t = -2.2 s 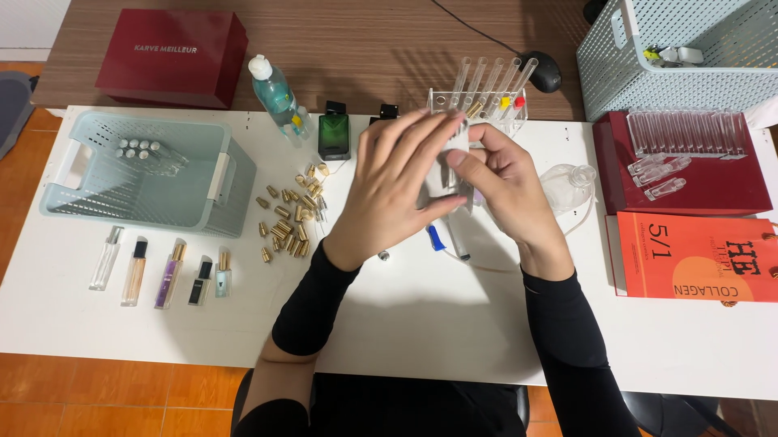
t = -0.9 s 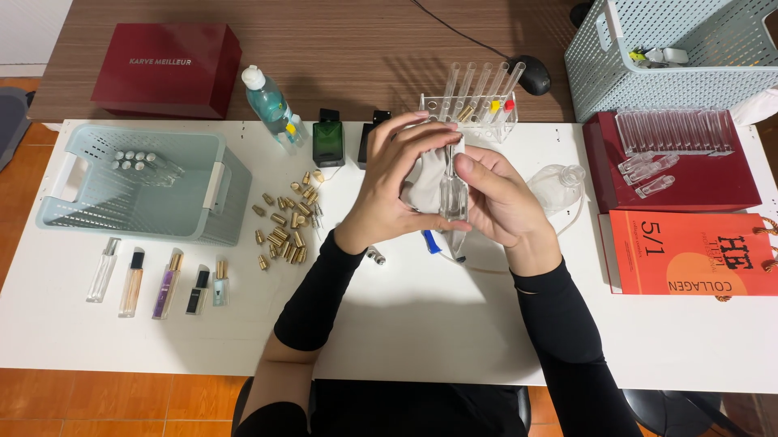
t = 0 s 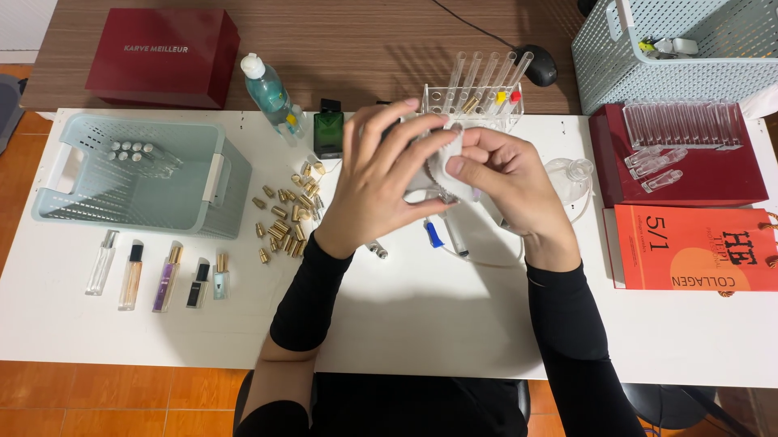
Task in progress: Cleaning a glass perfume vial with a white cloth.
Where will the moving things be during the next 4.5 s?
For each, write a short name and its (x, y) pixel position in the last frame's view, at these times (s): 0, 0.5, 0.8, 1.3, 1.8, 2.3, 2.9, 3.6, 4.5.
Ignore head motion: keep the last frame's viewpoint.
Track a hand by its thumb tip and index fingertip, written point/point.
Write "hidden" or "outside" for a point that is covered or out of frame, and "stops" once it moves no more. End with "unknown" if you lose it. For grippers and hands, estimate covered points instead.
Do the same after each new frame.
clear glass perfume vial: (445, 170) (450, 177) (444, 178) (442, 178) (440, 179) (439, 172) (440, 181) (426, 164) (426, 163)
white cleaning cloth: (452, 168) (443, 176) (455, 184) (444, 175) (448, 181) (450, 194) (445, 188) (432, 186) (428, 185)
left hand: (451, 199)/(444, 131) (461, 209)/(448, 135) (448, 205)/(454, 138) (447, 211)/(447, 140) (437, 211)/(441, 144) (434, 202)/(443, 137) (442, 220)/(438, 149) (429, 202)/(425, 137) (430, 205)/(424, 139)
right hand: (457, 161)/(444, 139) (463, 159)/(448, 155) (455, 162)/(449, 168) (447, 174)/(444, 158) (458, 160)/(454, 180) (449, 163)/(438, 183) (452, 167)/(438, 173) (425, 196)/(441, 200) (428, 190)/(430, 172)

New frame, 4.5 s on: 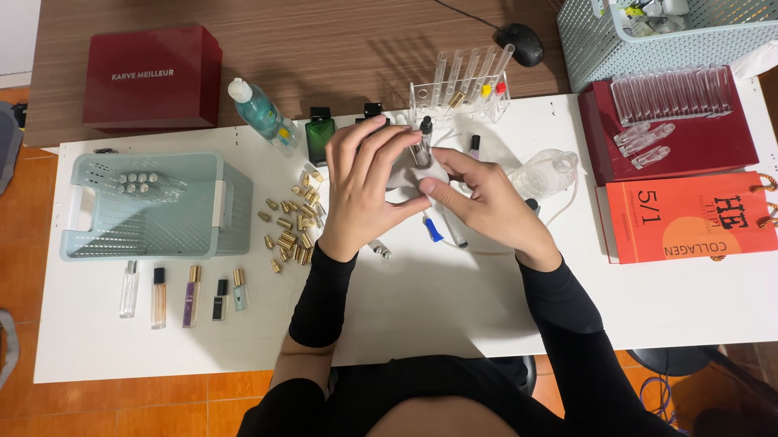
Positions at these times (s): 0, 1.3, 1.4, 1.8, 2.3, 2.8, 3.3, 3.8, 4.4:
clear glass perfume vial: (421, 158) (421, 163) (420, 162) (427, 171) (433, 180) (430, 180) (428, 181) (432, 178) hidden
white cleaning cloth: (424, 177) (424, 178) (424, 177) (431, 177) (440, 174) (430, 166) (438, 182) stops
left hand: (428, 196)/(416, 137) (431, 196)/(423, 137) (430, 194)/(423, 136) (431, 207)/(421, 138) (436, 214)/(438, 144) (436, 197)/(434, 132) (439, 204)/(445, 146) (441, 205)/(442, 142) (443, 208)/(444, 148)
right hand: (425, 184)/(426, 164) (419, 188)/(419, 158) (418, 191)/(421, 156) (432, 181)/(416, 154) (432, 177)/(425, 163) (439, 177)/(435, 131) (438, 170)/(431, 167) (443, 164)/(439, 172) (439, 169)/(431, 159)

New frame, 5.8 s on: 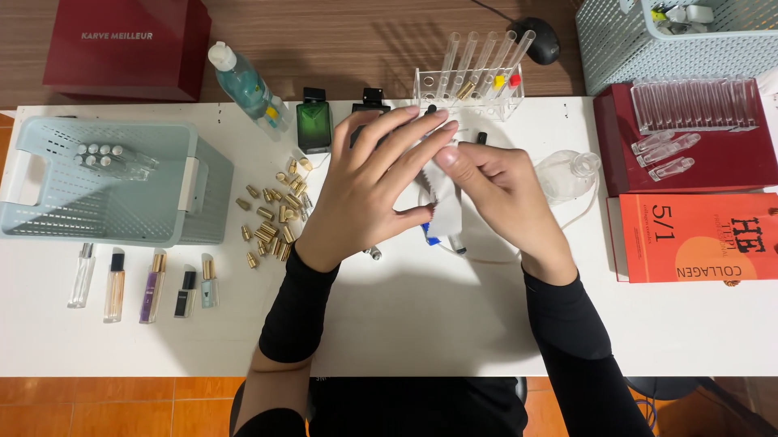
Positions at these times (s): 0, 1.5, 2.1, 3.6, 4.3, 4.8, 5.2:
white cleaning cloth: (445, 194) (426, 175) (436, 165) (444, 171) (449, 169) (445, 182) (427, 162)
left hand: (432, 208)/(451, 130) (445, 209)/(438, 123) (449, 211)/(440, 137) (443, 204)/(446, 127) (450, 209)/(437, 129) (443, 207)/(439, 130) (439, 198)/(430, 126)
right hand: (443, 161)/(433, 170) (437, 164)/(425, 150) (436, 168)/(430, 162) (445, 163)/(438, 165) (456, 148)/(431, 157) (448, 152)/(434, 157) (442, 162)/(431, 127)

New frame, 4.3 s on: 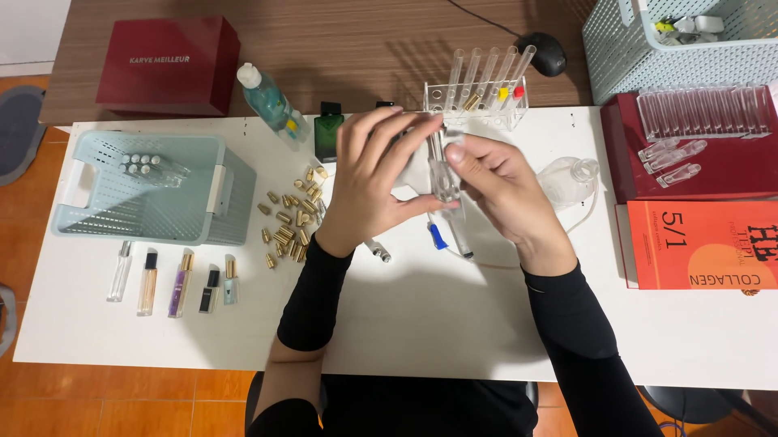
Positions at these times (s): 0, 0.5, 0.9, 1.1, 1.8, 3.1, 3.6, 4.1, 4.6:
clear glass perfume vial: (442, 164) (440, 168) (434, 162) hidden hidden (429, 157) (437, 182) (439, 177) (440, 171)
white cleaning cloth: (452, 166) (449, 179) (431, 160) (443, 178) (455, 189) (432, 167) (445, 182) stops
left hand: (452, 204)/(437, 126) (446, 203)/(439, 127) (442, 194)/(431, 123) (444, 207)/(441, 133) (436, 209)/(438, 140) (431, 190)/(424, 127) (445, 219)/(436, 146) (438, 201)/(429, 139) (440, 205)/(435, 133)
right hand: (458, 146)/(436, 155) (451, 151)/(439, 156) (445, 160)/(436, 127) (439, 164)/(436, 162) (454, 161)/(457, 188) (431, 171)/(425, 147) (445, 164)/(429, 159) (438, 157)/(438, 144) (447, 146)/(443, 166)

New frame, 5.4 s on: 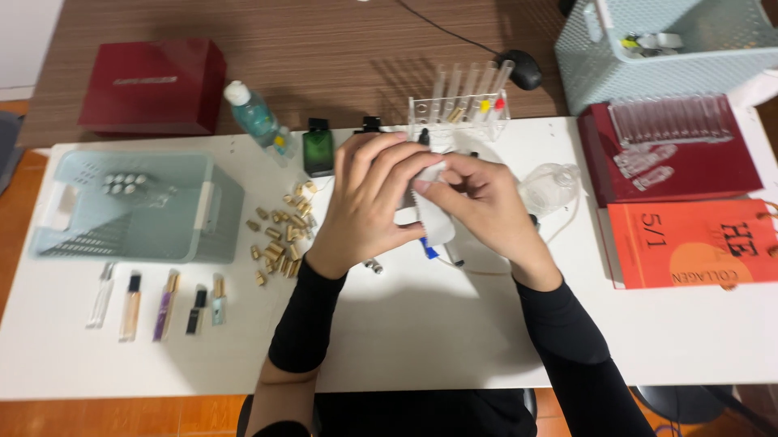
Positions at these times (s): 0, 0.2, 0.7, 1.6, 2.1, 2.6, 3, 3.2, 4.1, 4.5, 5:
left hand: (428, 219)/(433, 159) (424, 213)/(435, 154) (415, 202)/(435, 139) (416, 207)/(425, 149) (423, 201)/(432, 146) (426, 210)/(434, 149) (413, 202)/(436, 147) (411, 202)/(436, 148) (406, 202)/(429, 157) (405, 201)/(432, 151) (409, 205)/(433, 148)
right hand: (427, 184)/(426, 177) (433, 175)/(425, 182) (439, 170)/(438, 192) (427, 182)/(432, 192) (430, 180)/(427, 175) (432, 183)/(427, 169) (433, 174)/(430, 182) (440, 172)/(439, 189) (430, 176)/(432, 175) (432, 175)/(428, 169) (439, 171)/(431, 173)

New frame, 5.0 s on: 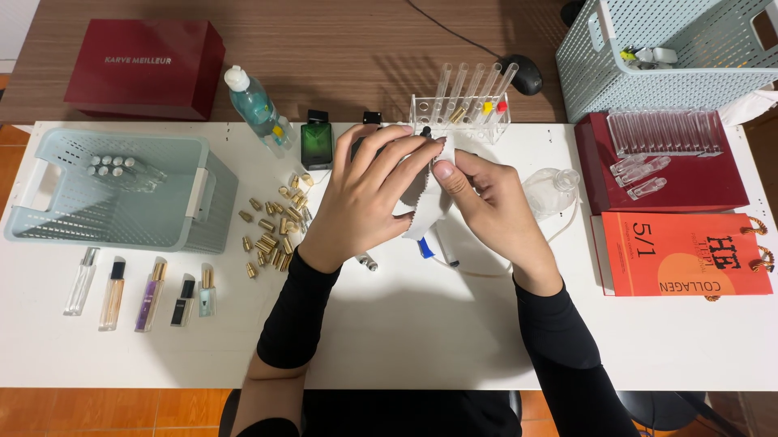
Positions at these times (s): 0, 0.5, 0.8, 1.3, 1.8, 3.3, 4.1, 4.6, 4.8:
left hand: (406, 202)/(434, 145) (410, 201)/(431, 147) (413, 203)/(431, 147) (414, 208)/(437, 149) (419, 207)/(434, 151) (417, 205)/(418, 150) (393, 190)/(419, 149) (381, 191)/(419, 150) (383, 194)/(420, 153)
right hand: (439, 168)/(430, 170) (431, 172)/(433, 155) (432, 170)/(444, 168) (436, 173)/(433, 170) (432, 177)/(432, 173) (453, 168)/(438, 140) (440, 167)/(431, 176) (426, 177)/(421, 177) (427, 181)/(421, 179)

